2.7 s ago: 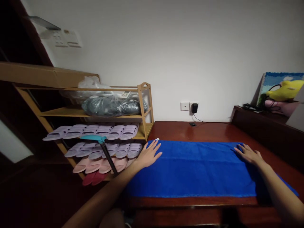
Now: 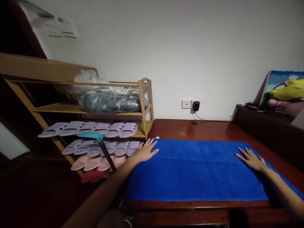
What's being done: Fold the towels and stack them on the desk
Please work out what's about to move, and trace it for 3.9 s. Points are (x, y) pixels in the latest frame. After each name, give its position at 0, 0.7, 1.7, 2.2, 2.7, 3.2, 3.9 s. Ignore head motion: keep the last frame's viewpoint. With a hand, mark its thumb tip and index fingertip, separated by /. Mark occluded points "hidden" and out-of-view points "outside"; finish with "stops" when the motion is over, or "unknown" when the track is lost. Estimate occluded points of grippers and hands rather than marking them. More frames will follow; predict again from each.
left hand: (159, 149)/(157, 141) (165, 150)/(164, 140) (198, 182)/(199, 165) (206, 190)/(206, 167) (207, 194)/(208, 171) unknown

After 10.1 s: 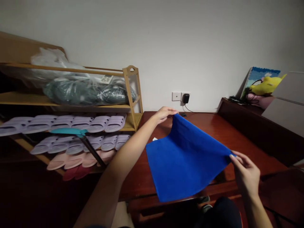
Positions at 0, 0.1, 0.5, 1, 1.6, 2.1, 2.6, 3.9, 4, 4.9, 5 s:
blue towel: (188, 158) (187, 153) (183, 138) (180, 121) (178, 120) (171, 144) (174, 183) (174, 163) (174, 162) (171, 161) (171, 161)
left hand: (179, 114)/(178, 113) (174, 112)/(175, 109) (157, 102)/(158, 98) (151, 95)/(153, 90) (140, 85)/(141, 86) (99, 85)/(99, 101) (115, 107)/(111, 118) (152, 131)/(151, 128) (152, 130)/(151, 128) (167, 135)/(166, 128) (168, 136)/(166, 130)
right hand: (231, 157)/(234, 152) (230, 145)/(233, 141) (222, 116)/(224, 111) (217, 98)/(221, 91) (233, 91)/(234, 89) unknown

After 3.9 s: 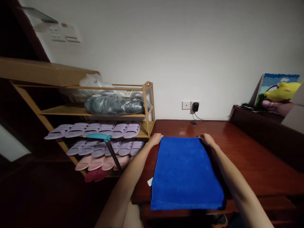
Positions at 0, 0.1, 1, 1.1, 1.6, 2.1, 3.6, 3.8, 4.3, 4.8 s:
blue towel: (185, 171) (185, 171) (183, 168) (183, 168) (183, 168) (183, 168) (184, 163) (184, 162) (182, 160) (179, 154)
left hand: (164, 138)/(163, 135) (164, 137)/(163, 135) (178, 143)/(177, 136) (179, 143)/(177, 137) (175, 144)/(172, 137) (176, 174)/(177, 157) (172, 187)/(174, 166) (179, 175)/(179, 159) (179, 171)/(178, 157) (175, 170)/(175, 156)
right hand: (199, 137)/(201, 138) (198, 137)/(200, 137) (181, 142)/(182, 136) (180, 143)/(181, 137) (186, 143)/(189, 136) (185, 170)/(185, 154) (193, 181)/(190, 163) (185, 174)/(185, 157) (189, 170)/(189, 155) (185, 171)/(187, 155)

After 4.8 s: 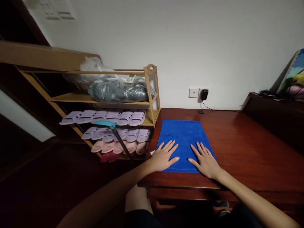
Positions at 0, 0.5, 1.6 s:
blue towel: (184, 143) (180, 128) (178, 121)
left hand: (179, 159)/(180, 145) (175, 140)/(175, 130) unknown
right hand: (190, 161)/(192, 145) (183, 139)/(186, 130) (181, 128)/(184, 123)

